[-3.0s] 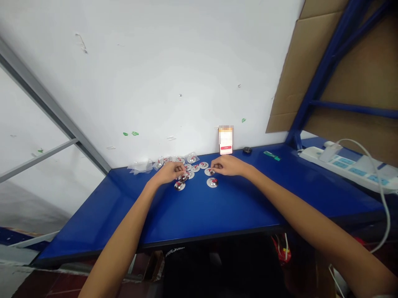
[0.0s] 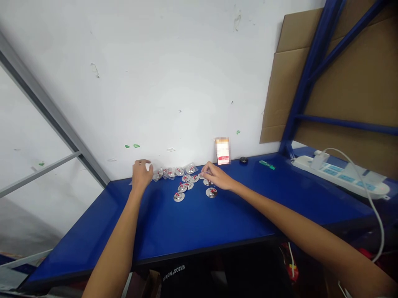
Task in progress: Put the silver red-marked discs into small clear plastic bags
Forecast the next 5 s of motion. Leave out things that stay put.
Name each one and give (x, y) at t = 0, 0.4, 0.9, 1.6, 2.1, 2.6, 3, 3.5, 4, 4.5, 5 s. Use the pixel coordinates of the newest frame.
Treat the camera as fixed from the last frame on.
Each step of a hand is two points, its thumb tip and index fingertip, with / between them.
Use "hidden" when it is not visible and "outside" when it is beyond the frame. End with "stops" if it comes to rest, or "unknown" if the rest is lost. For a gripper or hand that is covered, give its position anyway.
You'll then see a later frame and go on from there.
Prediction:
small clear plastic bag: (204, 174) (205, 178) (203, 176) (208, 177) (209, 182) (203, 180) (203, 181) (204, 178) (209, 170) (210, 171) (203, 175)
silver red-marked disc: (211, 192) (211, 192) (211, 192) (211, 192) (211, 192) (211, 192) (211, 192) (211, 192) (211, 192) (212, 192) (195, 174)
left hand: (153, 166)/(153, 164) (201, 179)/(203, 176) (198, 173)/(195, 178) (200, 176)/(201, 180) (201, 179)/(202, 180) (203, 178)/(200, 180) (207, 183)/(202, 182) (199, 174)/(198, 183) (213, 193)/(216, 190) (211, 190)/(211, 192) (197, 172)/(194, 171)
right hand: (202, 174)/(204, 173) (200, 172)/(200, 179) (202, 173)/(203, 179) (207, 165)/(209, 177) (205, 172)/(205, 172) (204, 192)/(195, 169) (204, 190)/(196, 175) (206, 184)/(204, 175) (212, 177)/(211, 168) (211, 178)/(211, 169) (208, 183)/(206, 173)

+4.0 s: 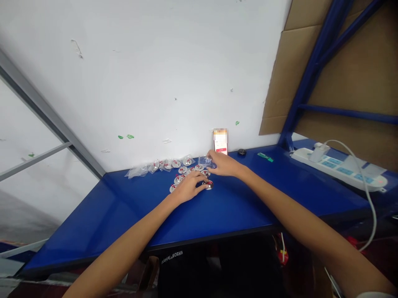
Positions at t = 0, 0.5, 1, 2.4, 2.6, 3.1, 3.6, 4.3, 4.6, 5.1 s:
small clear plastic bag: (206, 162) (206, 163) (199, 167) (202, 175) (197, 171) (198, 171) (198, 173) stops
silver red-marked disc: (208, 185) (207, 184) (191, 166) (204, 178) (200, 175) (205, 174) (206, 174) (204, 173) stops
silver red-marked disc: (178, 180) (178, 180) (178, 180) (178, 180) (178, 180) (178, 180) (178, 175) (186, 174) (189, 173) (193, 174)
left hand: (209, 186)/(212, 182) (207, 182)/(207, 184) (193, 164)/(190, 164) (194, 167)/(194, 171) (191, 163)/(192, 166) (180, 168)/(181, 169) (178, 174)/(176, 175) (186, 171)/(183, 173) (189, 173)/(190, 169) (190, 173)/(187, 171)
right hand: (209, 169)/(208, 160) (208, 170)/(207, 161) (204, 175)/(203, 165) (197, 167)/(194, 176) (197, 170)/(196, 165) (204, 183)/(202, 173) (205, 182)/(201, 171) (200, 181)/(196, 167) stops

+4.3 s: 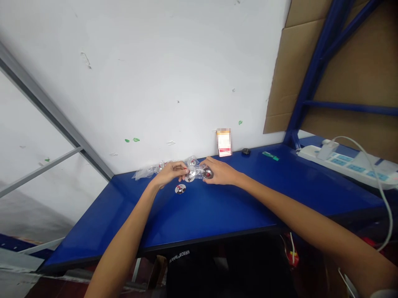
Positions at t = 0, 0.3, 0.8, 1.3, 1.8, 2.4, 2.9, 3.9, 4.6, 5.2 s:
small clear plastic bag: (200, 171) (200, 172) (199, 173) (198, 173) (201, 169) (197, 172) (198, 172) (201, 178) (200, 171) (167, 160)
silver red-marked disc: (208, 173) (207, 173) (206, 175) (205, 175) (206, 169) (197, 175) (200, 175) (201, 179) (200, 171) (167, 159)
silver red-marked disc: (190, 175) (193, 174) (197, 174) (199, 174) (202, 169) (196, 175) (199, 175) (200, 179) (199, 171) (166, 158)
left hand: (190, 171)/(188, 173) (194, 174)/(194, 170) (195, 173)/(191, 171) (197, 171)/(193, 170) (198, 168)/(197, 167) (195, 166)/(193, 160) (197, 167)/(198, 165) (199, 181)/(200, 181) (199, 171)/(199, 176) (164, 156)/(166, 162)
right hand: (205, 181)/(200, 168) (204, 181)/(199, 168) (203, 182)/(198, 169) (201, 183)/(197, 170) (198, 177)/(200, 165) (202, 161)/(201, 166) (202, 162)/(201, 167) (207, 179)/(205, 180) (205, 167)/(205, 172) (208, 166)/(207, 170)

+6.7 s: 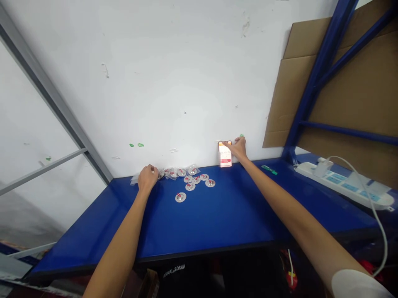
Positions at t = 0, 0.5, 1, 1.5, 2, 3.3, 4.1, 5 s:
left hand: (155, 169)/(155, 170) (158, 166)/(159, 168) (159, 166)/(160, 168) (159, 166)/(161, 168) (183, 178)/(183, 182) (145, 178)/(143, 176) (146, 182)/(145, 181) (143, 180)/(143, 178)
right hand: (223, 143)/(236, 140) (229, 146)/(237, 141) (229, 146)/(236, 141) (229, 146)/(237, 141) (215, 175)/(215, 175) (225, 152)/(228, 149) (227, 143)/(236, 140) (229, 146)/(235, 140)

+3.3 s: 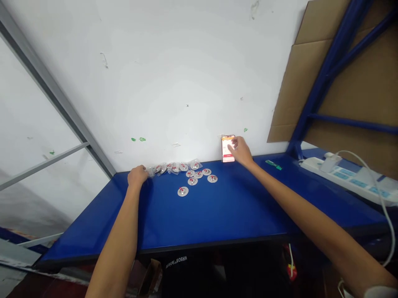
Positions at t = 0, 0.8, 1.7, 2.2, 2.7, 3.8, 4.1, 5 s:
small clear plastic bag: (148, 173) (148, 173) (148, 173) (148, 173) (148, 173) (148, 173) (148, 173) (161, 161)
left hand: (147, 172)/(146, 170) (148, 176)/(148, 175) (146, 174)/(145, 173) (144, 172)/(143, 171) (145, 173)/(144, 171) (144, 171)/(144, 169) (144, 171)/(144, 169) (159, 157)/(160, 159)
right hand: (228, 147)/(231, 143) (230, 137)/(239, 134) (232, 140)/(238, 134) (232, 141)/(238, 134) (231, 141)/(238, 134) (232, 140)/(239, 134) (231, 142)/(239, 134) (231, 151)/(225, 147)

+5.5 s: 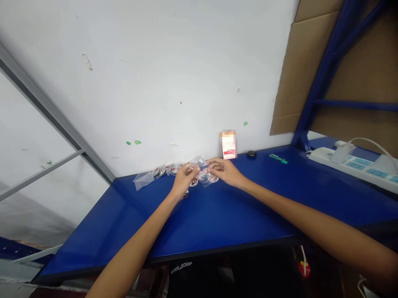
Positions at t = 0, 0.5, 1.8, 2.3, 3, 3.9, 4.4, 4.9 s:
small clear plastic bag: (201, 170) (204, 167) (208, 195) (208, 206) (208, 172) (211, 174) (214, 168) (211, 172)
silver red-marked disc: (193, 182) (193, 182) hidden hidden hidden hidden (193, 180) (189, 174)
left hand: (200, 168)/(197, 171) (199, 169)/(195, 171) (211, 180)/(210, 185) (212, 186)/(211, 192) (207, 174)/(201, 175) (206, 175)/(204, 177) (192, 181)/(193, 179) (191, 168)/(188, 171)
right hand: (206, 171)/(206, 165) (212, 169)/(211, 165) (211, 186)/(204, 175) (210, 197)/(197, 177) (209, 182)/(205, 159) (213, 182)/(209, 170) (219, 176)/(218, 165) (214, 181)/(212, 168)

